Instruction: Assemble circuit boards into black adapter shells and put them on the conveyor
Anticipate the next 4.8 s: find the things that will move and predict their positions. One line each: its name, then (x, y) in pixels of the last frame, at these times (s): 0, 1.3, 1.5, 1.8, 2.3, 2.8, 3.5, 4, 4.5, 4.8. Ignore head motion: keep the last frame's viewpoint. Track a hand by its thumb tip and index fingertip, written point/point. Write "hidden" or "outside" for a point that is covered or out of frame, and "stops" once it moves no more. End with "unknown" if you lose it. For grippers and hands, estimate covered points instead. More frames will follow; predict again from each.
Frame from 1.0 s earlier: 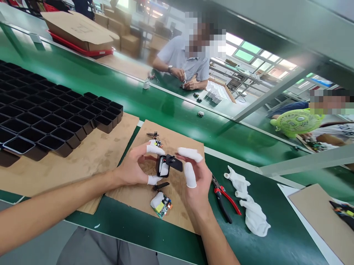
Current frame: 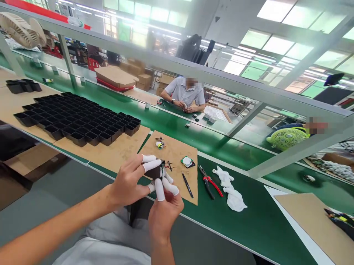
black adapter shell with circuit board and plug cover fitted: (157, 172) (151, 161) (152, 166) (145, 166) (143, 169) (141, 172) (139, 170) (141, 167) (137, 162) (139, 162)
black tweezers: (188, 185) (187, 181) (184, 180) (172, 171) (163, 173) (160, 177) (181, 181) (186, 183) stops
left hand: (151, 177)/(161, 162) (155, 164)/(150, 160) (155, 166)/(151, 163) (148, 167)/(142, 164) (146, 175)/(139, 163) (143, 177)/(136, 166) (142, 171)/(135, 165) (142, 169)/(137, 161) (138, 169)/(135, 155) (134, 168)/(138, 155)
right hand: (156, 180)/(161, 181) (186, 181)/(187, 180) (181, 180)/(181, 178) (166, 175)/(163, 166) (160, 175)/(154, 172) (159, 178)/(153, 185) (176, 178)/(175, 172) (183, 181)/(185, 178) (137, 173)/(142, 163) (138, 165)/(141, 158)

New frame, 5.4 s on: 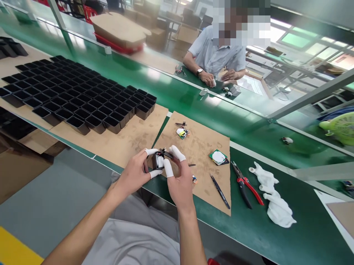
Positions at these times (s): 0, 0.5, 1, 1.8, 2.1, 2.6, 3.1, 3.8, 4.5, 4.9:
black adapter shell with circuit board and plug cover fitted: (159, 160) (156, 162) (154, 161) (161, 166) (157, 168) (196, 173) (180, 159) (218, 113) (211, 110) (211, 110)
black adapter shell: (143, 111) (143, 111) (143, 111) (143, 111) (143, 111) (143, 111) (143, 111) (143, 111) (149, 119) (174, 146)
green circuit board with white pad and black plug cover: (182, 132) (182, 132) (182, 132) (182, 132) (182, 132) (182, 132) (182, 132) (182, 132) (182, 137) (210, 146)
left hand: (158, 169)/(159, 153) (150, 170)/(154, 162) (151, 172)/(156, 160) (153, 176)/(159, 162) (154, 174)/(158, 163) (154, 171)/(153, 156) (154, 167)/(158, 158) (163, 182)/(166, 172) (152, 120)/(150, 121) (167, 147)/(173, 149)
right hand: (166, 160)/(171, 149) (161, 168)/(153, 161) (166, 171)/(158, 158) (165, 175)/(160, 166) (163, 172)/(162, 170) (200, 174)/(192, 162) (181, 155)/(180, 148) (215, 106)/(218, 105) (178, 139)/(183, 137) (194, 141)/(196, 142)

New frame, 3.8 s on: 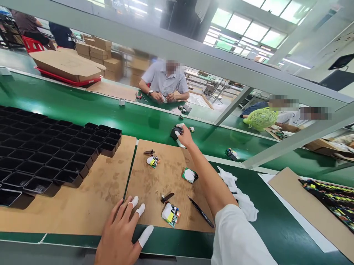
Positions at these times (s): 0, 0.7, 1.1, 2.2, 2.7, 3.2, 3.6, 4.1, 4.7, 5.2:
black adapter shell with circuit board and plug cover fitted: (176, 133) (169, 134) stops
black adapter shell: (108, 149) (114, 154) (146, 175) hidden hidden (140, 181) (149, 187) (156, 193) (141, 175) (142, 185)
green circuit board with white pad and black plug cover: (153, 161) (153, 164) (178, 169) hidden (168, 183) (186, 178) (183, 174) (179, 182) (180, 178) (177, 180)
left hand: (142, 225)/(144, 210) (117, 156)/(116, 156) (139, 180)/(145, 180) unknown
right hand: (173, 126)/(175, 124) (149, 166)/(153, 162) (162, 170)/(165, 166) unknown

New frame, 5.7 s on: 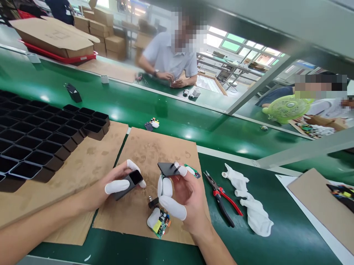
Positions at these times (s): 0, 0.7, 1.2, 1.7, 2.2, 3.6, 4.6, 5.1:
black adapter shell: (127, 184) (139, 193) (136, 193) (136, 192) (135, 192) (134, 193) (134, 190) (136, 190)
green circuit board with white pad and black plug cover: (165, 187) (152, 197) (144, 196) (143, 195) (141, 194) (141, 194) stops
left hand: (130, 184)/(138, 179) (140, 208)/(142, 181) (140, 208)/(142, 182) (139, 210)/(142, 181) (139, 208)/(142, 182) stops
right hand: (153, 205)/(162, 177) (150, 238)/(157, 182) (138, 226)/(147, 181) (137, 225)/(146, 181) (137, 223)/(144, 177) (138, 227)/(144, 180) (138, 218)/(143, 175) (133, 208)/(139, 177)

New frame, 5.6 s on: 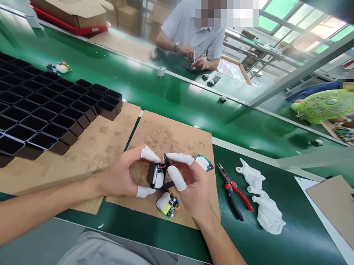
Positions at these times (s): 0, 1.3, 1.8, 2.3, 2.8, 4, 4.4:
black adapter shell: (156, 176) (155, 175) (154, 175) (155, 170) (151, 157) outside outside
green circuit board with white pad and black plug cover: (159, 177) (158, 176) (157, 176) (157, 171) (158, 156) (172, 258) outside
left hand: (155, 188)/(161, 166) (155, 185)/(161, 165) (152, 189)/(157, 163) (154, 185)/(155, 159) (153, 167)/(149, 147) outside unknown
right hand: (167, 165)/(166, 158) (157, 177)/(157, 156) (146, 195)/(157, 160) (151, 182)/(172, 150) (157, 171)/(155, 164) outside/(164, 243) outside

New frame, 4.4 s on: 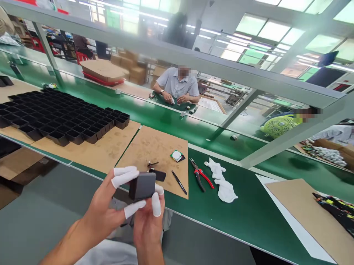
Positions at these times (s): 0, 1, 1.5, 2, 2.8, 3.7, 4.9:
black adapter shell: (143, 186) hidden hidden (120, 206) (130, 184) (131, 162) (131, 163)
green circuit board with white pad and black plug cover: (156, 176) hidden hidden (133, 199) (155, 183) (141, 157) (136, 158)

